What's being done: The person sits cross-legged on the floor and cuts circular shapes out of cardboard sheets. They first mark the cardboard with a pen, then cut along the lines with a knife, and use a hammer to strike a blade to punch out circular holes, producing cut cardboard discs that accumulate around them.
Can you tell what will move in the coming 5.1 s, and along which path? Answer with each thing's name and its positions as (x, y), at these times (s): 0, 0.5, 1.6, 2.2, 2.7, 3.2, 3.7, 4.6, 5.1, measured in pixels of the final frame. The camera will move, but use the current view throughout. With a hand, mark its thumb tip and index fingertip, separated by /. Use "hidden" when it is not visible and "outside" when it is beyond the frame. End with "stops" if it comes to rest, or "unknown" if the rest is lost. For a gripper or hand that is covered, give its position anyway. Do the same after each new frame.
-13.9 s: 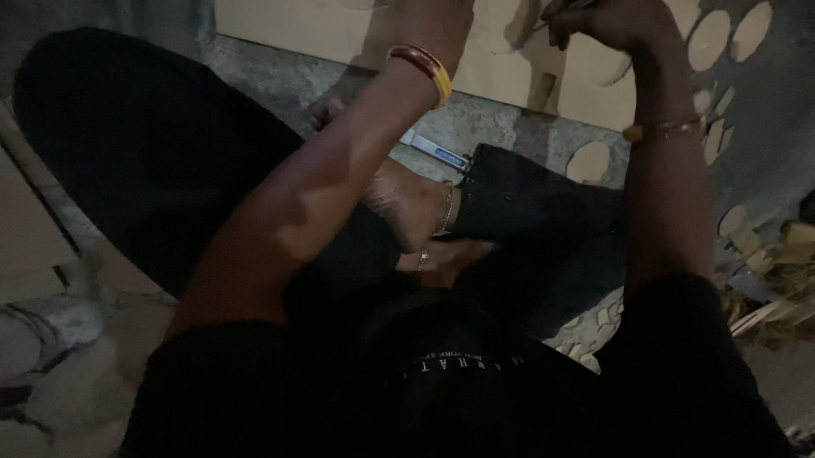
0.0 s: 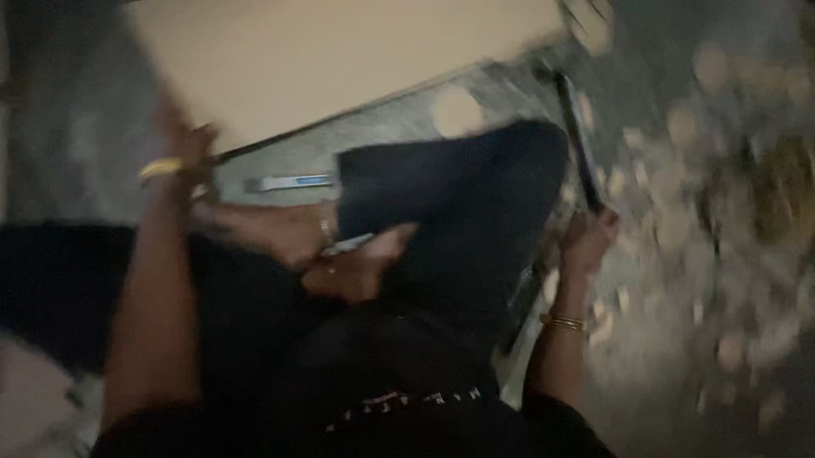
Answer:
long rectangular cardboard sheet: (350, 51) (342, 23) stops
steel hammer: (586, 172) (608, 122) (355, 132) (317, 141) (307, 149) (312, 148) (315, 136) (335, 151) (341, 153)
metal chisel: (288, 183) (313, 153) (175, 35) (161, 58) (160, 90) (167, 85) (207, 62) (167, 38) (172, 49)
left hand: (213, 126)/(163, 94) (308, 161)/(315, 144) (177, 61)/(172, 64) (115, 39)/(137, 38) (144, 78)/(137, 76) (153, 74)/(144, 71) (198, 64)/(185, 54) (147, 42)/(147, 38) (150, 56)/(150, 46)
right hand: (577, 213)/(599, 207) (595, 133)/(593, 151) (353, 166)/(378, 180) (307, 156)/(321, 165) (292, 165)/(307, 174) (298, 165)/(314, 173) (302, 141)/(311, 152) (323, 164)/(334, 168) (327, 165)/(340, 171)

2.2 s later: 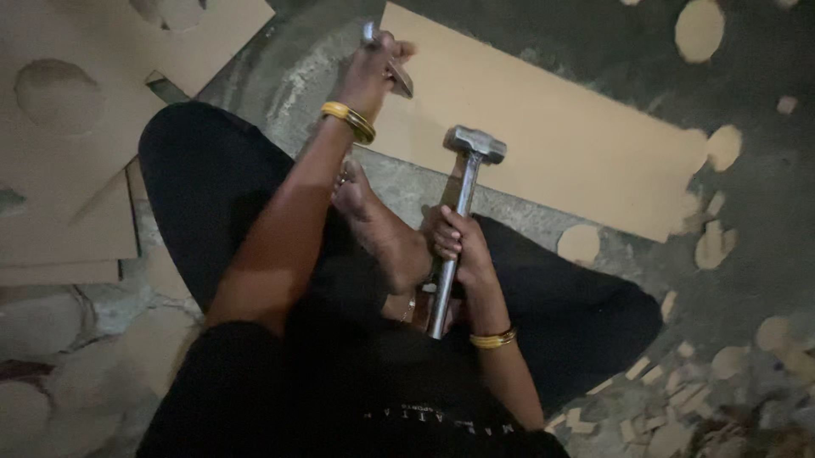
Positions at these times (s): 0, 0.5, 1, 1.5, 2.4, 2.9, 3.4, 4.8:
steel hammer: (463, 204) (457, 208) (457, 207) (469, 203) (474, 222) (473, 224) (682, 181) (483, 224)
metal chisel: (386, 59) (373, 83) (379, 82) (418, 86) (410, 56) (409, 67) (446, 70) (424, 60)
left hand: (385, 40)/(397, 47) (392, 86)/(388, 81) (396, 84)/(393, 79) (428, 96)/(425, 84) (412, 63)/(416, 62) (409, 75)/(418, 72) (438, 79)/(444, 68) (429, 61)/(439, 55)
right hand: (447, 209)/(452, 222) (437, 212)/(443, 226) (437, 212)/(444, 225) (458, 200)/(456, 210) (457, 225)/(463, 233) (456, 225)/(461, 235) (614, 186)/(634, 168) (469, 220)/(473, 231)

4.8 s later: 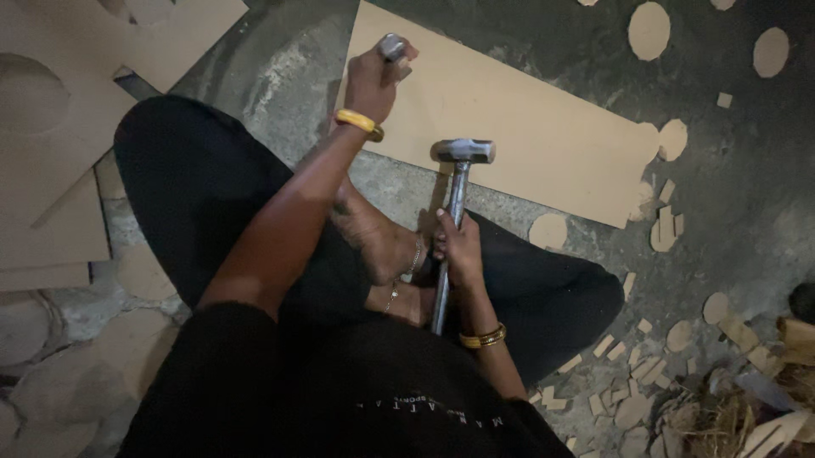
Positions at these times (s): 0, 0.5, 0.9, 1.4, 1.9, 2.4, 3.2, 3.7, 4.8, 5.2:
steel hammer: (455, 214) (753, 114) (458, 204) (461, 206) (522, 128) (457, 219) (454, 219) (432, 206) (429, 218) (458, 187)
metal chisel: (392, 56) (430, 62) (389, 47) (411, 43) (446, 59) (409, 42) (353, 34) hidden (371, 72) (390, 74)
left hand: (398, 56)/(406, 50) (428, 68)/(433, 52) (394, 46)/(399, 39) (419, 48)/(425, 45) (434, 58)/(441, 53) (415, 37)/(416, 35) (369, 58)/(344, 40) (308, 62)/(300, 52) (368, 58)/(372, 60) (391, 74)/(397, 80)
right hand: (442, 211)/(446, 221) (711, 114)/(711, 116) (446, 208)/(450, 214) (450, 209)/(454, 215) (502, 141)/(510, 148) (439, 222)/(446, 230) (436, 220)/(443, 228) (417, 214)/(419, 224) (410, 223)/(409, 228) (441, 209)/(449, 208)

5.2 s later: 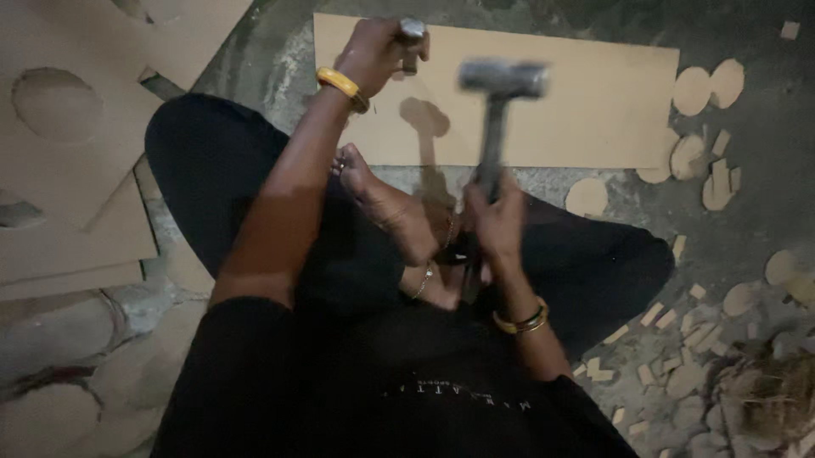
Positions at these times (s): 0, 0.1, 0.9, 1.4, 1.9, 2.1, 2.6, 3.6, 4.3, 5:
steel hammer: (490, 159) (601, 128) (474, 204) (477, 198) (680, 139) (508, 175) (471, 207) (617, 140) (495, 191) (505, 201)
metal chisel: (410, 45) (420, 44) (401, 30) (411, 43) (448, 62) (446, 57) (412, 54) (456, 77) (437, 63) (444, 65)
left hand: (412, 44)/(418, 50) (419, 49)/(424, 55) (419, 3)/(409, 22) (441, 17)/(423, 30) (475, 59)/(453, 70) (470, 48)/(451, 59) (432, 15)/(414, 45) (480, 81)/(455, 87) (469, 62)/(454, 66) (470, 79)/(459, 72)
right hand: (473, 184)/(481, 182) (540, 155)/(552, 150) (456, 217)/(463, 225) (463, 217)/(468, 218) (575, 131)/(602, 114) (482, 192)/(488, 194) (455, 222)/(454, 228) (527, 154)/(550, 143) (483, 215)/(486, 227) (482, 223)/(484, 235)

